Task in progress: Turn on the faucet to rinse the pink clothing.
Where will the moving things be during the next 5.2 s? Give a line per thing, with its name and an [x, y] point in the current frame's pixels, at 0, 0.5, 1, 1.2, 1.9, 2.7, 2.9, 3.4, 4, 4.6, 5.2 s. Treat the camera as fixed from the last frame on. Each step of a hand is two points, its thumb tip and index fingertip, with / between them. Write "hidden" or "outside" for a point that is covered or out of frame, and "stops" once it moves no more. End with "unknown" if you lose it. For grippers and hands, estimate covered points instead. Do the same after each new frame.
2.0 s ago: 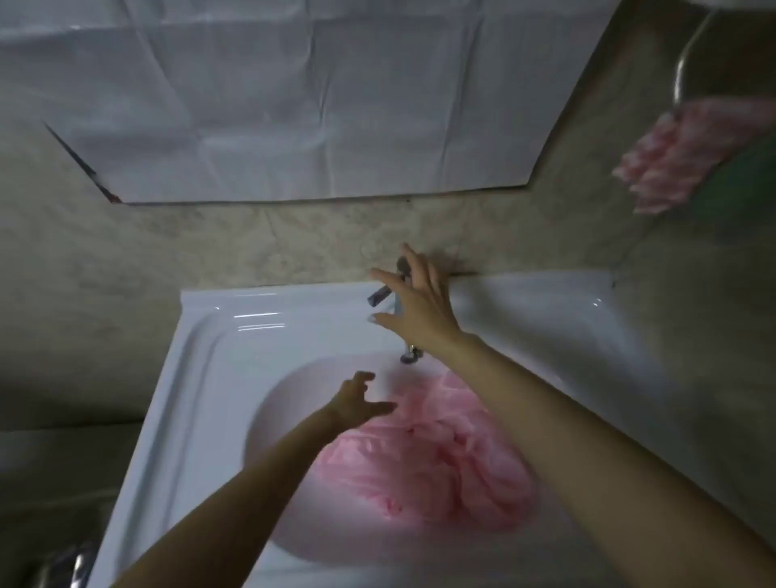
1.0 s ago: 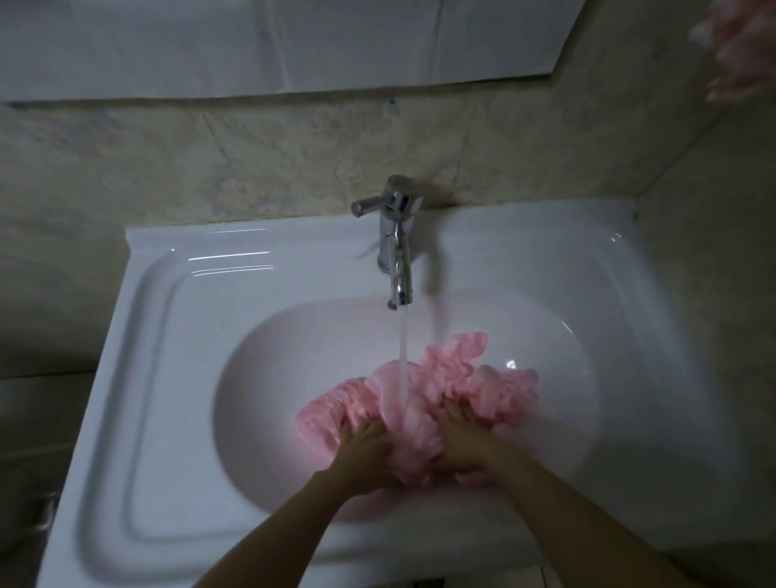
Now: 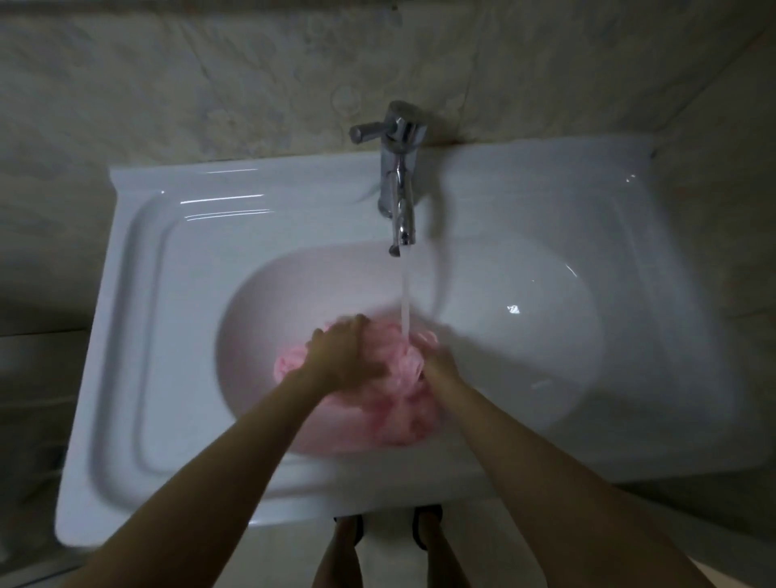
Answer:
pink clothing: [373, 378] [372, 390] [375, 385] [380, 387] [376, 392] [375, 393] [381, 391] [366, 368] [392, 390] [390, 359] [387, 358]
left hand: [390, 367]/[367, 322] [402, 418]/[381, 355] [408, 414]/[413, 414] [405, 409]/[389, 396] [401, 404]/[397, 380] [400, 404]/[395, 375] [377, 384]/[352, 347] [386, 411]/[361, 354] [397, 393]/[393, 369] [398, 400]/[386, 337] [393, 362]/[386, 349]
right hand: [409, 342]/[410, 348] [388, 405]/[402, 359] [386, 372]/[400, 371] [399, 364]/[402, 370] [422, 359]/[424, 354] [420, 363]/[420, 357] [435, 344]/[430, 346] [386, 408]/[390, 341] [435, 366]/[429, 354] [412, 395]/[407, 325] [407, 341]/[403, 328]

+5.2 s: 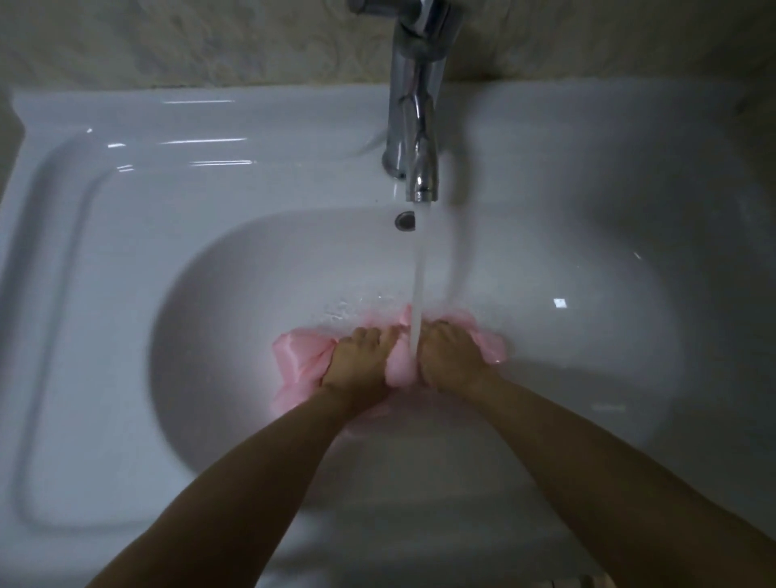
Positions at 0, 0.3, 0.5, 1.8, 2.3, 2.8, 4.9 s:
pink clothing: [388, 361] [388, 360] [387, 363] [404, 358] [412, 344] stops
left hand: [395, 367]/[386, 350] [401, 367]/[392, 341] [406, 368]/[393, 341] [405, 405]/[390, 356] [403, 383]/[396, 317] [423, 355]/[403, 303] [397, 343]/[395, 327]
right hand: [414, 340]/[409, 323] [407, 352]/[411, 340] [404, 368]/[407, 347] [424, 385]/[428, 341] unknown

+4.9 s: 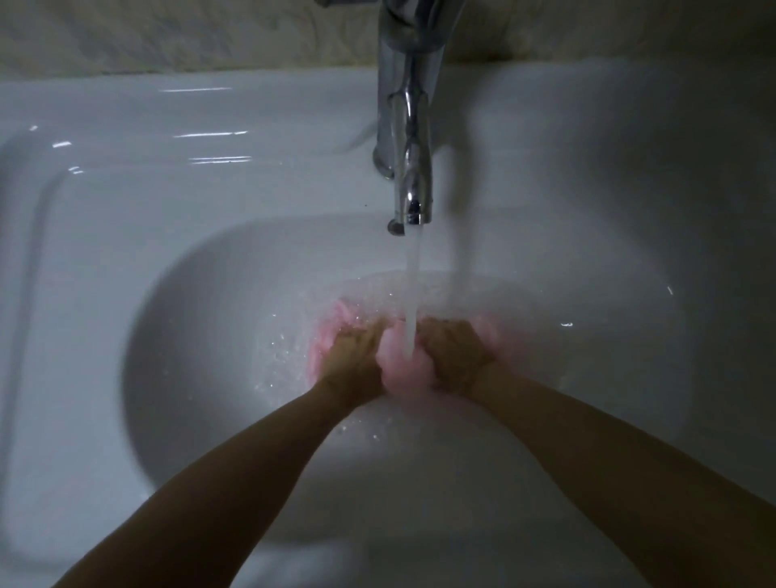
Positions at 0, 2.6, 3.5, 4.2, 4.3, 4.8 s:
pink clothing: [404, 356] [402, 351] [402, 384] stops
left hand: [390, 349]/[389, 330] [391, 398]/[394, 334] [394, 329]/[398, 338] [388, 426]/[392, 336] [382, 404]/[387, 342] [391, 349]/[386, 323]
right hand: [408, 343]/[411, 330] [416, 333]/[418, 335] [415, 359]/[403, 359] [415, 414]/[421, 323] [415, 410]/[424, 340] [421, 339]/[413, 315]

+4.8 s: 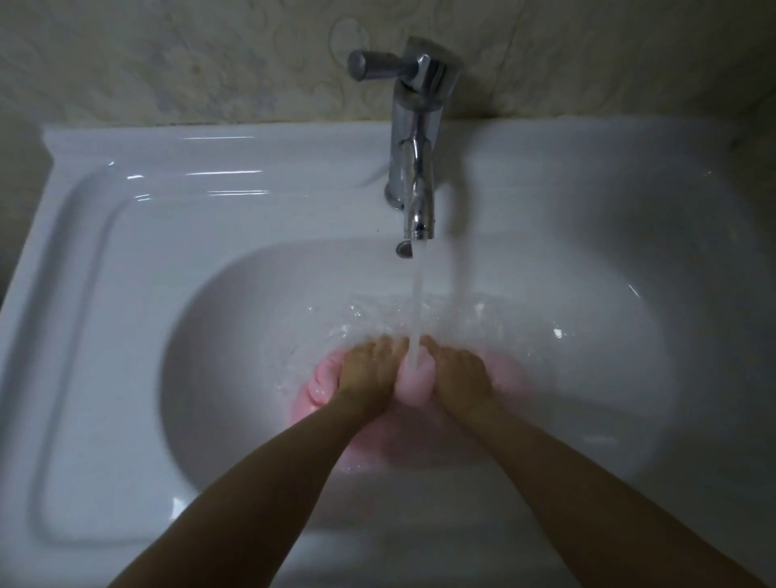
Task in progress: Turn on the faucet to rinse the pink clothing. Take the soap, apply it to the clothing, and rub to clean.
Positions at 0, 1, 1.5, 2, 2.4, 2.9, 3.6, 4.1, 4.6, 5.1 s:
pink clothing: [410, 388] [429, 377] [429, 377] [429, 377] [429, 377] [429, 377] [429, 377] [429, 377] [429, 377] [407, 382]
chrome faucet handle: [377, 65] [381, 72] [368, 107] stops
yellow soap bar: hidden hidden hidden hidden hidden [695, 161] [614, 252] [637, 278] [727, 268] [543, 329]
gray soap dish: hidden hidden hidden hidden hidden [608, 167] [558, 243] [566, 248] [637, 219] [667, 222]
left hand: [397, 363]/[393, 339] [370, 62]/[356, 81] unknown
right hand: [425, 354]/[418, 333] [482, 294]/[478, 280] unknown

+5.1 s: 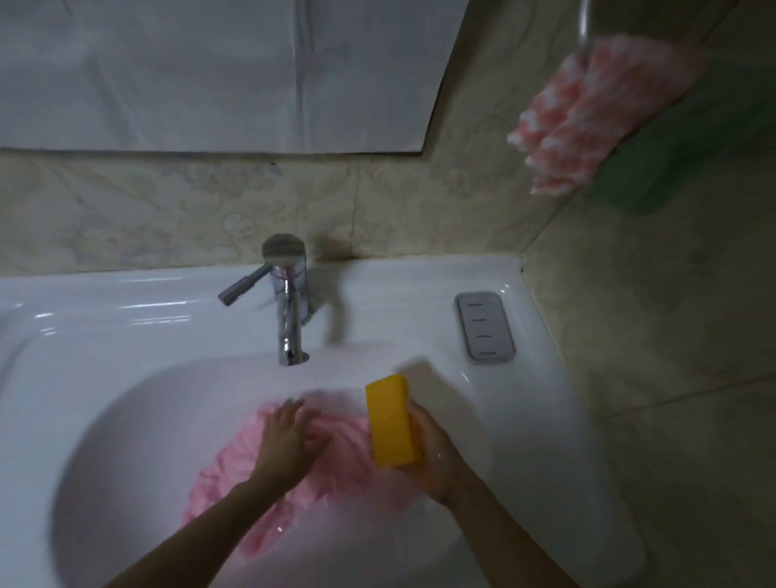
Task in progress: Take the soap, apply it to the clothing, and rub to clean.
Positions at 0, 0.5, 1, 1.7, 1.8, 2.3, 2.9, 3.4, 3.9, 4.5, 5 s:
pink clothing: [303, 470] [298, 467] [335, 476] [280, 428] [268, 429] [211, 462] [159, 518] [163, 538] [148, 537] [147, 549] [140, 547]
yellow soap bar: [392, 421] [340, 413] [376, 437] [403, 437] [403, 444] [324, 470] [174, 518] [193, 511] [147, 488] [119, 496] [90, 537]
left hand: [334, 438]/[324, 423] [305, 472]/[265, 423] [337, 473]/[338, 462] [248, 407]/[254, 408] [231, 406]/[250, 399] [179, 445]/[195, 438] [102, 587]/[117, 502] outside/[146, 493] [115, 563]/[93, 543] [93, 570]/[79, 528] [85, 567]/[85, 520]
right hand: [401, 400]/[374, 411] [349, 397]/[333, 396] [390, 411]/[361, 438] [420, 415]/[388, 414] [417, 421]/[389, 420] [335, 439]/[328, 430] [195, 461]/[183, 473] [206, 476]/[197, 484] [169, 488]/[182, 449] [139, 505]/[163, 452] [110, 546]/[142, 486]

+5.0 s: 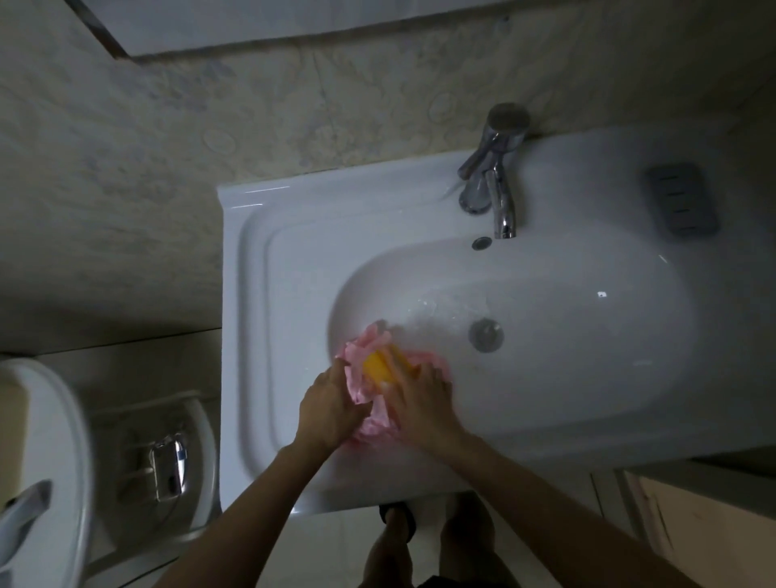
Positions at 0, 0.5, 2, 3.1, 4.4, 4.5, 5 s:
pink clothing: [380, 390] [389, 383] [366, 378] [369, 383] [373, 358] [374, 376] [366, 392]
yellow soap bar: [384, 366] [441, 356] [371, 330] [387, 320] [411, 302] [375, 320] [385, 327]
left hand: [380, 387]/[354, 365] [400, 414]/[412, 384] [376, 390]/[352, 381] [361, 396]/[348, 390] [373, 342]/[357, 357] [357, 358]/[341, 370] [327, 387]/[324, 401]
right hand: [383, 379]/[387, 342] [435, 348]/[434, 329] [370, 338]/[372, 312] [384, 328]/[385, 299] [411, 303]/[416, 267] [380, 329]/[379, 289] [381, 339]/[379, 311]

